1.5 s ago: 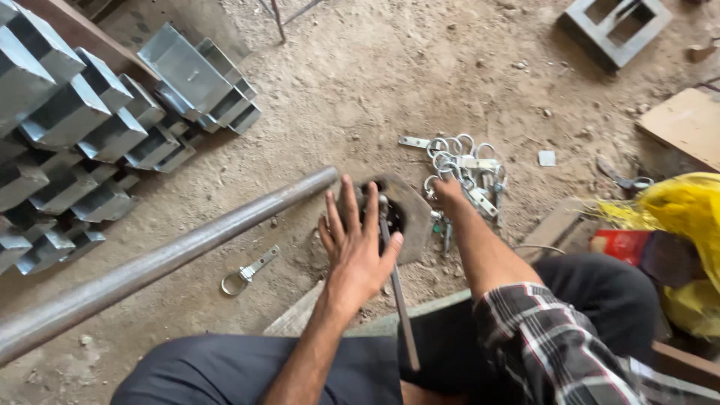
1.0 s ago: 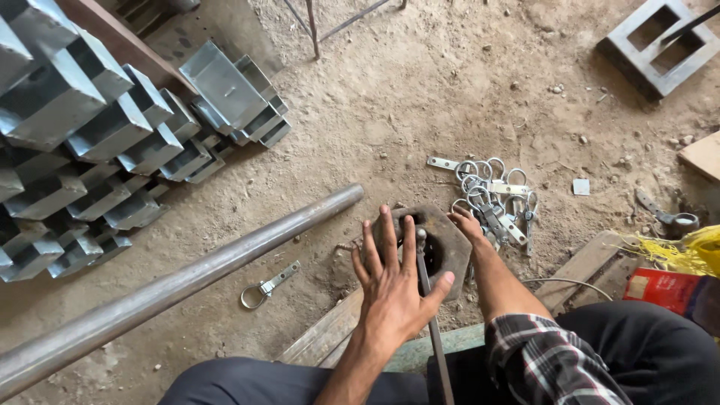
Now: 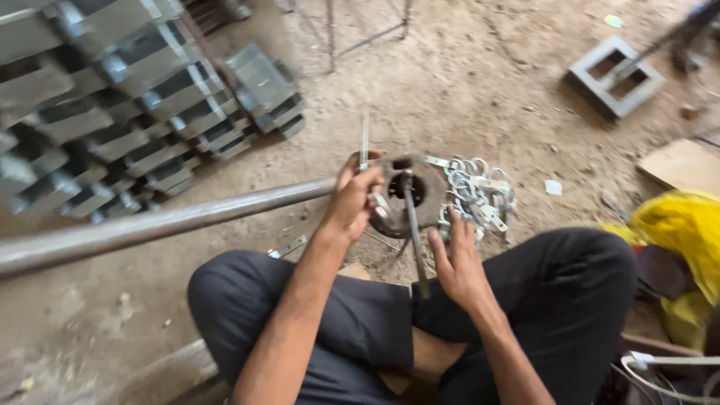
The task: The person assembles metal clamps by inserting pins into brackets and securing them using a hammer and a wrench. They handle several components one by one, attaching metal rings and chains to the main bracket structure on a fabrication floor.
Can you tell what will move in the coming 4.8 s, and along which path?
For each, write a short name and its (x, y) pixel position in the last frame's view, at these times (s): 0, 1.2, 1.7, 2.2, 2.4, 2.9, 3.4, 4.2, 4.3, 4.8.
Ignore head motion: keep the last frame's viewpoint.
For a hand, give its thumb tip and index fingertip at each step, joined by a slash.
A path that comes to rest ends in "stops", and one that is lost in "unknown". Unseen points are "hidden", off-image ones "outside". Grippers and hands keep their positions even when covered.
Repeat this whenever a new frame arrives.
ball-peen hammer: (414, 231) (497, 233) (484, 234) (460, 228) (458, 226) (548, 230) (484, 230) (464, 241) (476, 236) (526, 240)
metal strap bracket with ring: (366, 166) (421, 216) (413, 212) stops
left hand: (381, 171)/(380, 157) (410, 219)/(411, 214) (387, 244)/(388, 196) (373, 224)/(385, 203) (377, 231)/(386, 204) (384, 235)/(388, 199) (382, 237)/(384, 206) (390, 238)/(390, 201) (388, 238)/(390, 202) (392, 231)/(392, 195)
right hand: (431, 232)/(449, 201) (493, 274)/(491, 250) (476, 278)/(501, 242) (458, 271)/(475, 232) (449, 272)/(467, 230) (495, 276)/(533, 251) (465, 277)/(493, 240) (460, 282)/(481, 244) (463, 279)/(487, 244) (495, 284)/(531, 254)

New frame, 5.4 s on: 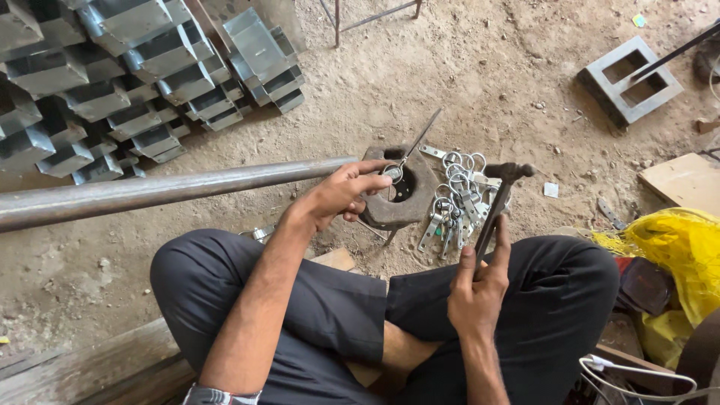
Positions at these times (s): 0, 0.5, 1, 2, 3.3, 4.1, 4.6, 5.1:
ball-peen hammer: (496, 210) (478, 208) (436, 198) (436, 200) (478, 205) (480, 207) (493, 190) (464, 177)
metal strap bracket with ring: (407, 155) (389, 187) (388, 188) (386, 188) (378, 166) (381, 163) (385, 174) (380, 178)
left hand: (387, 183)/(393, 166) (370, 207)/(367, 161) (367, 208)/(366, 173) (360, 201)/(363, 175) (369, 182)/(347, 147) (349, 172)/(349, 178) (350, 160)/(345, 161) (349, 163)/(348, 169)
right hand: (469, 248)/(506, 218) (457, 251)/(488, 213) (429, 251)/(454, 211) (431, 246)/(453, 203) (459, 243)/(489, 210) (461, 243)/(490, 210) (467, 235)/(501, 200) (446, 221)/(470, 186)

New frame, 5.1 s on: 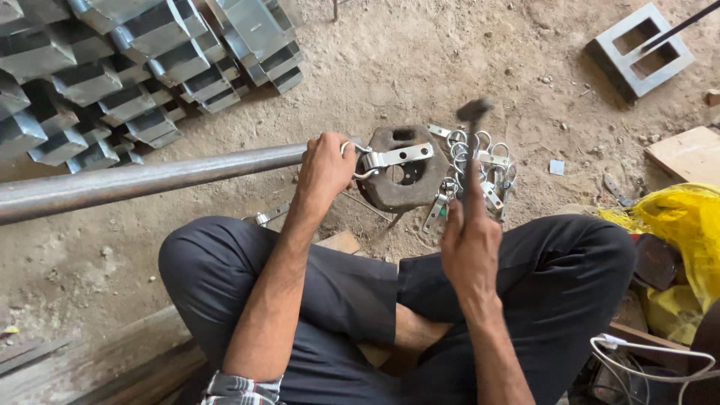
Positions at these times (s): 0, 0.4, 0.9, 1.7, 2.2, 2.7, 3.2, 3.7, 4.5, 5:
ball-peen hammer: (472, 155) (462, 167) (453, 164) (521, 164) (551, 160) (548, 164) (487, 186) (492, 187) (503, 185) (502, 185)
metal strap bracket with ring: (385, 159) (386, 160) (391, 158) (393, 166) (391, 168) (392, 172) (390, 164) (400, 156) (413, 113) (411, 103)
left hand: (352, 143)/(351, 149) (356, 144)/(357, 152) (357, 144)/(361, 153) (366, 142)/(366, 153) (364, 148)/(364, 154) (369, 149)/(365, 152) (370, 147)/(356, 147) (373, 143)/(368, 141) (380, 119)/(381, 120) (374, 115)/(375, 114)
right hand: (454, 202)/(479, 165) (441, 212)/(468, 170) (438, 209)/(464, 169) (474, 220)/(508, 195) (495, 213)/(495, 205) (490, 217)/(490, 217) (468, 225)/(463, 222) (475, 220)/(466, 217) (483, 219)/(472, 212) (484, 218)/(472, 209)

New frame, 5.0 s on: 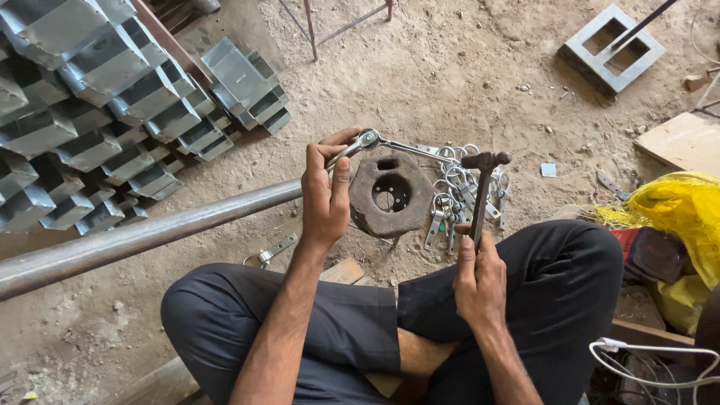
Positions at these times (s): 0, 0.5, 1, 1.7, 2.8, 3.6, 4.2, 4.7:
metal strap bracket with ring: (379, 141) (376, 144) (375, 177) (370, 157) (377, 160) (376, 171) (375, 162) (364, 160)
left hand: (345, 157)/(347, 154) (342, 153)/(345, 151) (338, 162)/(340, 170) (364, 161)/(360, 140) (379, 172)/(377, 166) (386, 182)/(379, 159) (382, 161)/(377, 160) (342, 206)/(332, 179)

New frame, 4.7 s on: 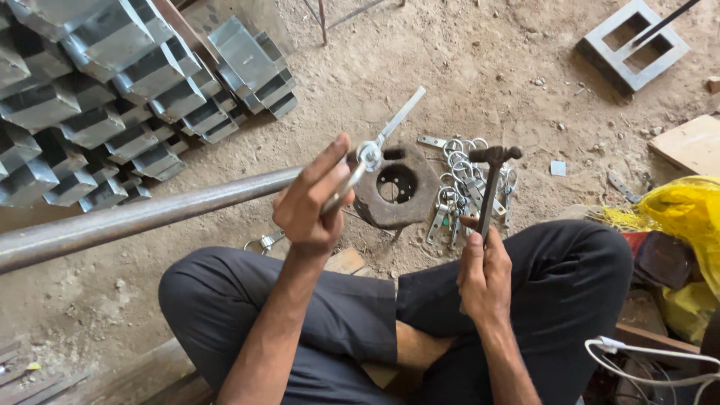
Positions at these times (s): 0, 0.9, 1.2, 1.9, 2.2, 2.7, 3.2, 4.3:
ball-peen hammer: (489, 197) (473, 194) (464, 195) (504, 179) (447, 198) (442, 198) (470, 208) (455, 150)
metal strap bracket with ring: (377, 146) (385, 175) (388, 179) (388, 176) (386, 178) (389, 177) (386, 174) (357, 142)
left hand: (351, 192)/(342, 164) (344, 158)/(348, 158) (367, 172)/(340, 157) (371, 193)/(347, 157) (369, 195)/(345, 160) (370, 196)/(346, 161) (362, 181)/(350, 169) (351, 162)/(365, 178)
right hand: (474, 233)/(462, 221) (462, 228)/(458, 214) (455, 231)/(455, 220) (477, 224)/(477, 227) (445, 223)/(453, 228) (441, 226)/(447, 232) (470, 225)/(451, 230) (452, 167)/(440, 171)

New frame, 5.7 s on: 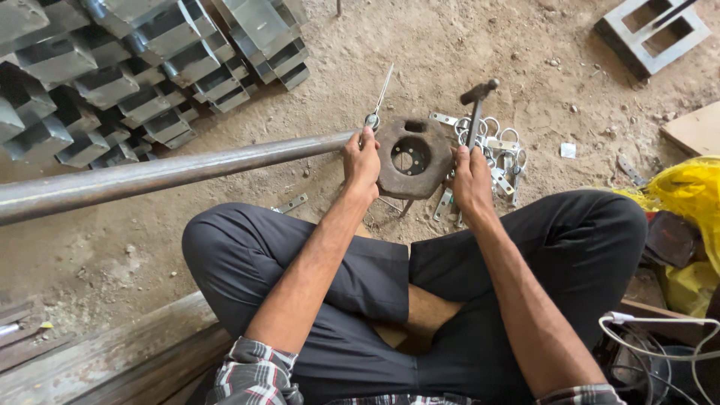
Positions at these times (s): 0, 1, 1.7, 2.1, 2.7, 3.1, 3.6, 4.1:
ball-peen hammer: (472, 129) (491, 133) (490, 136) (489, 139) (441, 178) (465, 161) (451, 175) (444, 184)
metal strap bracket with ring: (376, 113) (374, 75) (388, 83) (403, 157) (400, 164) (398, 164) stops
left hand: (367, 126)/(376, 146) (363, 108)/(364, 106) (361, 106)/(373, 112) (378, 144)/(379, 160) (370, 158)/(351, 154) (359, 158)/(353, 152) (354, 157)/(353, 152) (353, 160)/(349, 156)
right hand: (466, 145)/(453, 155) (480, 143)/(465, 150) (480, 147)/(464, 157) (479, 155)/(469, 164) (438, 211)/(444, 217) (453, 195)/(444, 207) (442, 206)/(447, 218) (433, 217)/(448, 221)

